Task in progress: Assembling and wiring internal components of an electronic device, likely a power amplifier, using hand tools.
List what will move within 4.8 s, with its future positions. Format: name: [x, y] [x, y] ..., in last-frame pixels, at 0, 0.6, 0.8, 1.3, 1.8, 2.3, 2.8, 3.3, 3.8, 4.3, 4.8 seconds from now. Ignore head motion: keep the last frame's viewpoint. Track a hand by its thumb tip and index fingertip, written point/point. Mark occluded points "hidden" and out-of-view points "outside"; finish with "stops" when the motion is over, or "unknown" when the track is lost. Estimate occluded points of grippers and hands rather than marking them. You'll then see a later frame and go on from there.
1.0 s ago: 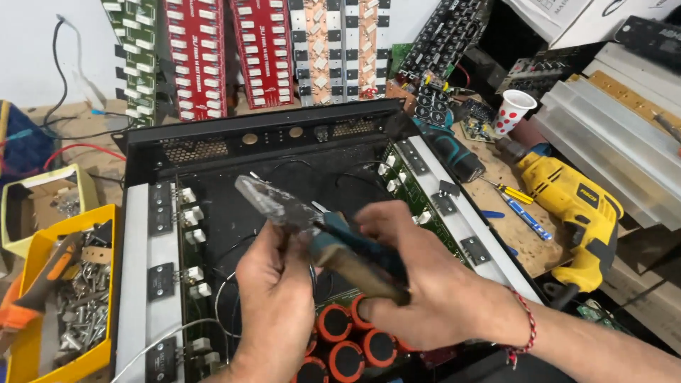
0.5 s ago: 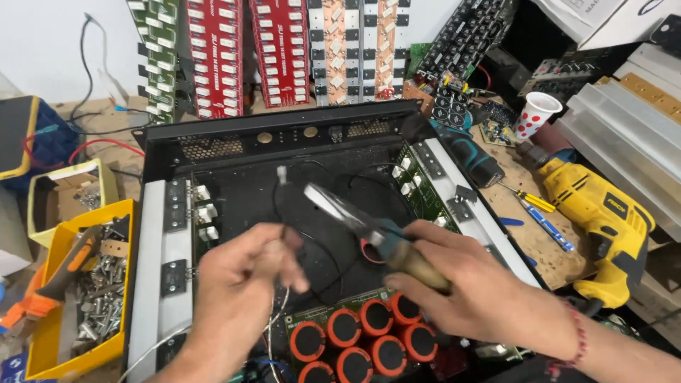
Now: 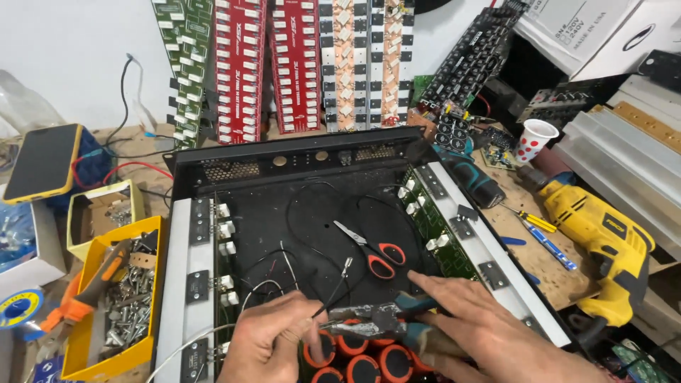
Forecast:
pliers with teal handles: [389, 319] [380, 342] [366, 354] [363, 355] [360, 352] [360, 350] [380, 342] [427, 350] [366, 361] [389, 323] [376, 322]
black wire with metal spade terminal: [332, 295] [336, 316] [329, 341] [312, 332] [319, 342] [307, 342] [359, 328] [378, 318] [313, 308] stops
left hand: [314, 308]/[332, 326] [297, 353]/[302, 306] [310, 327]/[312, 310] [339, 323]/[331, 295] [321, 320]/[326, 320] [328, 325]/[326, 309] [318, 321]/[322, 297] [371, 324]/[370, 307] [312, 314]/[325, 294] [309, 319]/[313, 303] [311, 317]/[312, 304]
right hand: [421, 356]/[419, 329] [400, 366]/[436, 346] [396, 373]/[425, 341] [389, 362]/[418, 345] [385, 363]/[405, 334] [387, 380]/[406, 328] [417, 374]/[451, 319] [442, 313]/[415, 288] [404, 380]/[397, 315] [425, 349]/[443, 338] [416, 337]/[427, 341]

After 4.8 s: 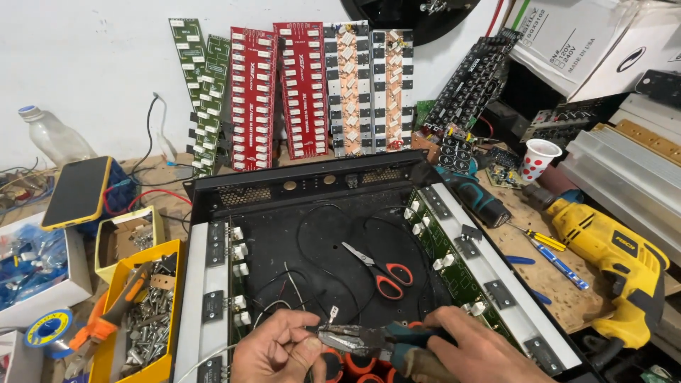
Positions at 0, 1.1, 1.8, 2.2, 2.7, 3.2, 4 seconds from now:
pliers with teal handles: [385, 340] [393, 364] [379, 353] [373, 355] [366, 360] [368, 359] [403, 341]
black wire with metal spade terminal: [323, 328] [326, 358] [317, 337] [310, 337] [307, 343] [304, 337] hidden
left hand: [321, 334]/[323, 321] [336, 371]/[342, 344] [331, 333]/[333, 324] [323, 337]/[322, 323] [319, 343]/[317, 336] [321, 330]/[318, 331] [256, 299]/[264, 282]
right hand: [425, 355]/[437, 360] outside/[441, 362] outside/[434, 359] outside/[419, 353] outside/[418, 360] outside/[421, 356] [535, 376]/[545, 327]

